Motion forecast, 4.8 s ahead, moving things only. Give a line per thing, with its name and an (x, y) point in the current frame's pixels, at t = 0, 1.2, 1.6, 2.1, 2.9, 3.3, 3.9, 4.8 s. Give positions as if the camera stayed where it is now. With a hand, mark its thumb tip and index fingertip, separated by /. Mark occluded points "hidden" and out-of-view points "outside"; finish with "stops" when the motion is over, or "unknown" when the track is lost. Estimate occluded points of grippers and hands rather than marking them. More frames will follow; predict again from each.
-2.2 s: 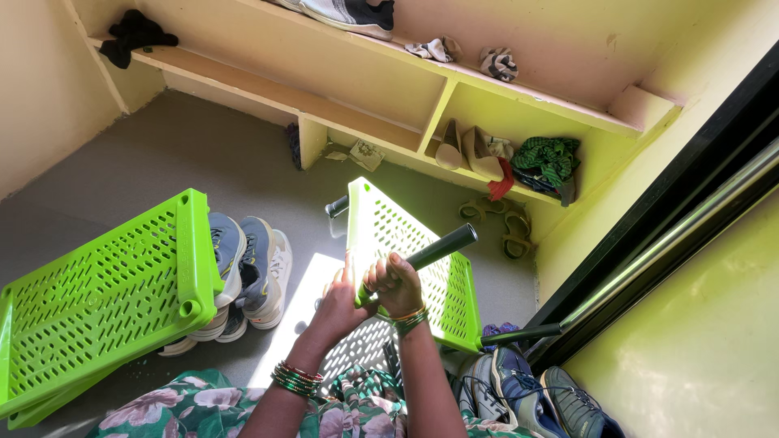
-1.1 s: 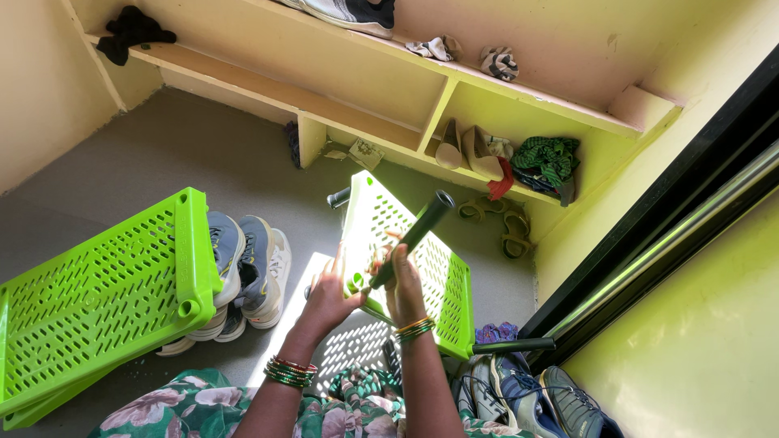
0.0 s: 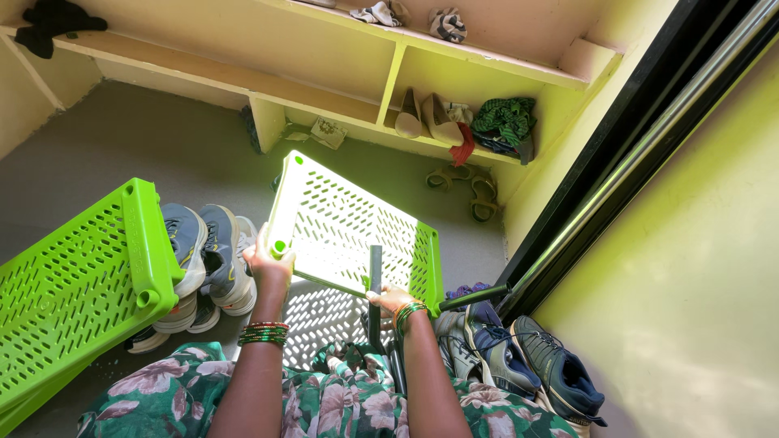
green perforated plastic rack shelf: (355, 234) (351, 259) (348, 263) (350, 261) (350, 261) (350, 261) (347, 262) (367, 234)
black plastic tube: (375, 296) (381, 307) (380, 306) (412, 312) hidden hidden hidden hidden
black plastic tube: (475, 298) (469, 270) (460, 273) (461, 273) (461, 273) (461, 273) (457, 273) (466, 254)
left hand: (293, 254)/(264, 224) (287, 290)/(256, 288) (305, 274)/(296, 262) (411, 309)/(410, 298) (424, 393)/(405, 393) (441, 384)/(426, 390) (398, 311)/(385, 310) (410, 298)/(407, 294)
right hand: (367, 297)/(373, 295) (374, 304)/(373, 304) (375, 304)/(375, 301) (403, 323)/(408, 309) (418, 370)/(433, 351) (417, 341)/(430, 335) (450, 276)/(461, 266) (446, 237)/(460, 246)

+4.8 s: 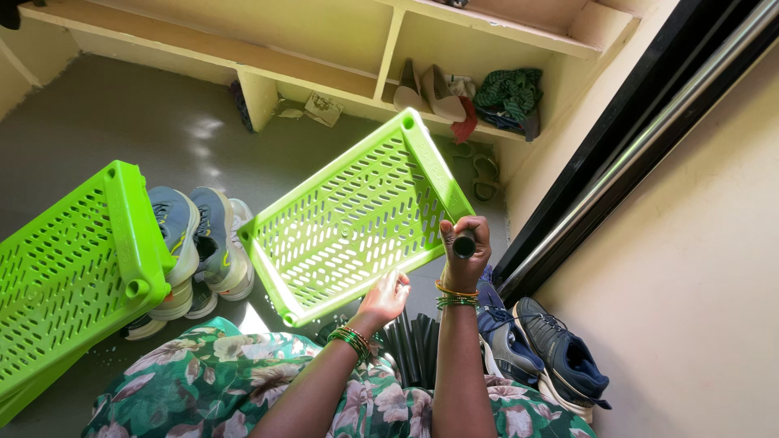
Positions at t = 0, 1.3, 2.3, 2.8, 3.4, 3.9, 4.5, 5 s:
green perforated plastic rack shelf: (359, 221) (351, 249) (339, 267) (330, 276) (344, 282) (340, 280) (329, 281) (329, 283)
black plastic tube: (464, 241) (488, 211) (431, 217) (431, 244) (448, 263) (436, 245) (412, 299) (409, 342)
left hand: (406, 288)/(403, 283) (318, 222)/(299, 205) (346, 206)/(314, 167) (343, 223)/(306, 189) (364, 241)/(324, 226) (354, 232)/(315, 224) (344, 231)/(304, 220) (351, 244)/(318, 215)
right hand: (442, 223)/(457, 233) (492, 221)/(492, 197) (427, 225)/(434, 204) (442, 205)/(424, 203) (404, 238)/(402, 242) (389, 240)/(408, 200) (402, 276)/(423, 255) (417, 346)/(429, 313)

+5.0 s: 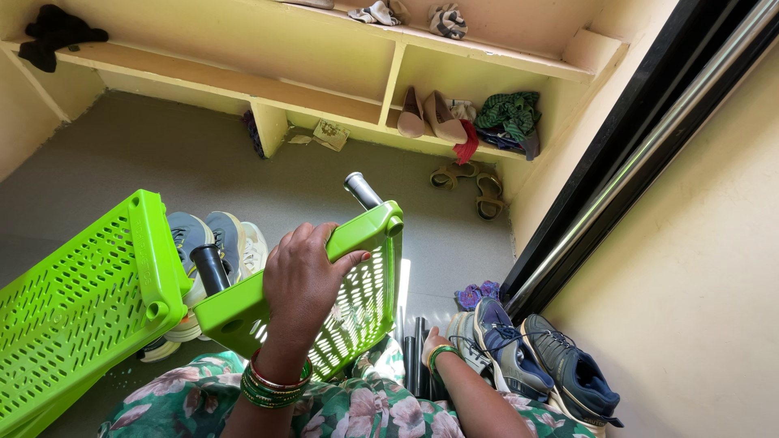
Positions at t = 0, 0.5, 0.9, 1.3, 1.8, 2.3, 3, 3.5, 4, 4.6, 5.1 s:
green perforated plastic rack shelf: (343, 298) (349, 301) (346, 280) (361, 262) (377, 256) (382, 266) (366, 267) (363, 270) (356, 266) (356, 262) (356, 254)
left hand: (366, 261)/(333, 234) (374, 274)/(349, 243) (336, 259)/(320, 224) (300, 234)/(290, 209) (290, 216)/(281, 209) (295, 253)/(277, 234) (285, 267)/(276, 259) (286, 274)/(276, 267) (282, 293)/(274, 297) (284, 281)/(261, 281) (417, 275)/(411, 264)
right hand: (428, 359)/(439, 325) (395, 329)/(408, 293) (413, 295)/(440, 279) (420, 296)/(431, 296) (460, 286)/(474, 281) (479, 287)/(497, 288) (457, 269)/(471, 261) (453, 266)/(465, 261) (446, 265)/(459, 255) (462, 282)/(458, 268) (472, 287)/(463, 278)

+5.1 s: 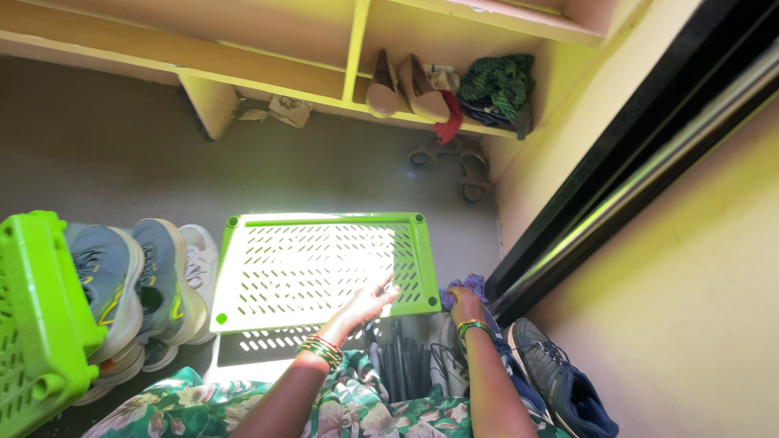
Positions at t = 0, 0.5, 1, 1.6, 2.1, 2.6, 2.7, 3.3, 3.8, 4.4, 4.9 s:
purple patterned cloth: (466, 288) (466, 288) (468, 284) (452, 249) (456, 297) (424, 299) (395, 298) (321, 319) (320, 297) (350, 289) (306, 291)
left hand: (393, 294)/(387, 278) (442, 312)/(435, 294) (449, 323)/(444, 308) (438, 284)/(419, 263) (449, 287)/(457, 285) (424, 303)/(422, 290) (391, 303)/(391, 286) (305, 331)/(305, 312) (232, 331)/(236, 323) (241, 323)/(248, 320) (268, 301)/(275, 299)
right hand: (458, 297)/(448, 287) (450, 300)/(455, 287) (455, 313)/(459, 304) (463, 272)/(454, 265) (476, 288)/(463, 291) (438, 297)/(435, 289) (413, 299)/(418, 288) (342, 310)/(347, 306) (335, 291)/(337, 278) (349, 287)/(377, 275) (302, 318)/(293, 295)

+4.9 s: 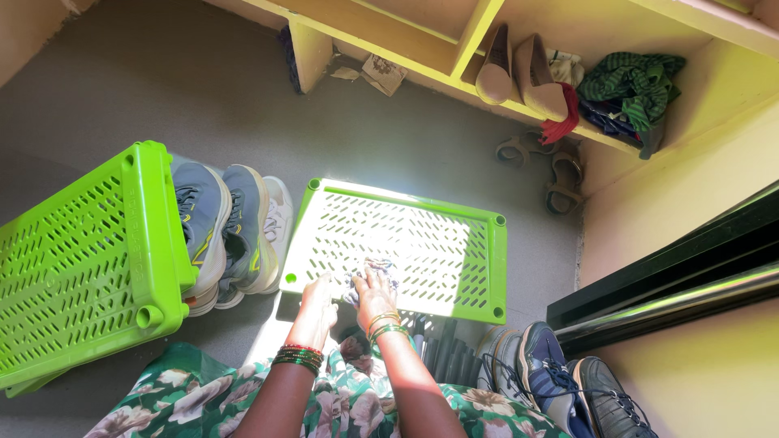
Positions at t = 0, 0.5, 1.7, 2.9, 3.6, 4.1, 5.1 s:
green perforated plastic rack shelf: (397, 249) (393, 249) (392, 253) (410, 243) (397, 253) (388, 258) (399, 265)
purple patterned cloth: (374, 277) (388, 278) (384, 291) (417, 282) (389, 314) (337, 318) (302, 353)
left hand: (328, 274)/(335, 274) (335, 276)/(345, 278) (296, 282)/(300, 283) (285, 262)/(300, 273) (308, 272)/(294, 269) (278, 283)/(287, 277) (257, 276)/(294, 274)
right hand: (361, 303)/(356, 276) (383, 314)/(386, 278) (387, 287)/(391, 277) (406, 302)/(408, 282) (408, 331)/(414, 284) (341, 346)/(334, 306) (310, 360)/(288, 343)

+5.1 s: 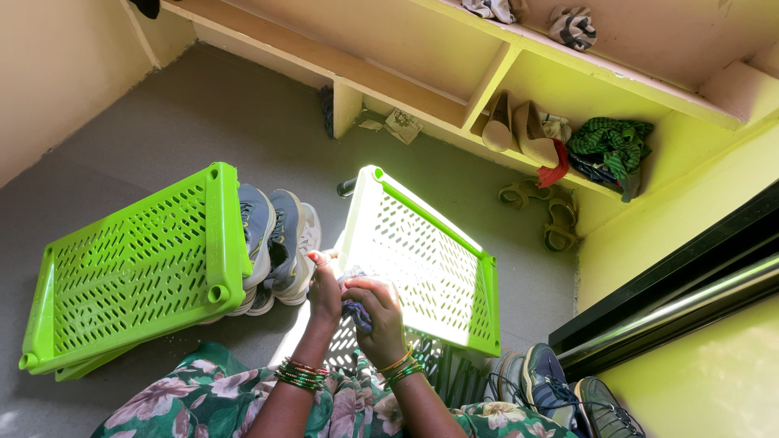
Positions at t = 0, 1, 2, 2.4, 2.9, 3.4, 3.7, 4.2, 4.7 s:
purple patterned cloth: (355, 302) (385, 195) (467, 254) (407, 221) (366, 259) (410, 297) (386, 282) (398, 286) (479, 323)
left hand: (313, 253)/(336, 259) (349, 263)/(342, 263) (344, 257)/(340, 258) (341, 256)/(337, 256) (340, 254)/(333, 252) (340, 249)/(332, 254) stops
right hand: (360, 309)/(347, 291) (395, 221)/(385, 188) (459, 274)/(460, 248) (400, 237)/(396, 213) (373, 292)/(363, 247) (399, 324)/(404, 292) (380, 316)/(374, 278) (396, 313)/(398, 280) (455, 330)/(475, 317)

